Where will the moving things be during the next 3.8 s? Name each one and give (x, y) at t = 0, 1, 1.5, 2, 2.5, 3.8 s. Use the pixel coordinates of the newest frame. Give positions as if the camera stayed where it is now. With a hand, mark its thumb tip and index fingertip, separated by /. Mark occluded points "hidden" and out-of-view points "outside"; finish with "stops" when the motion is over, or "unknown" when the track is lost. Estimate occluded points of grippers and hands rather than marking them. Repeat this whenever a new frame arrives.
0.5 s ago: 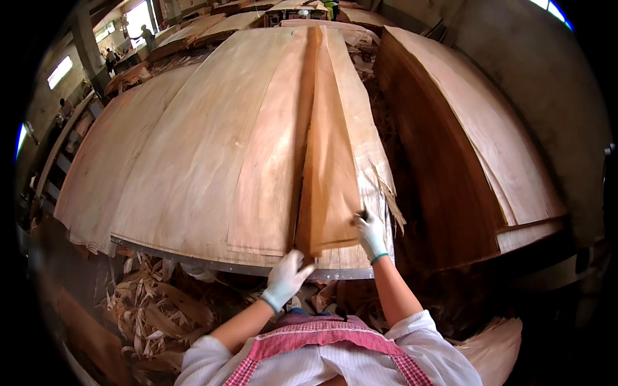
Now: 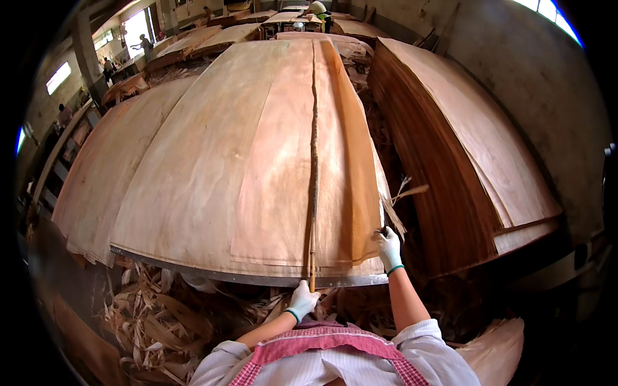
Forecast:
thin pinkish wood veneer sheet: (309, 150) (292, 164) (292, 159) (304, 155) (306, 151) (306, 197)
long thin bamboo stick: (314, 164) (178, 207) (192, 173) stops
small dark knife: (383, 232) (375, 249) (370, 236) (380, 263) (371, 249) hidden
left hand: (321, 291)/(312, 288) (225, 259)/(213, 255) (238, 242)/(235, 242) (244, 277)/(244, 276) (236, 255)/(236, 254) (234, 264)/(227, 260)
right hand: (377, 233)/(376, 232) (371, 238)/(375, 241) (362, 239)/(362, 236) (373, 260)/(376, 256) (364, 251)/(366, 248) (393, 263)/(392, 265)

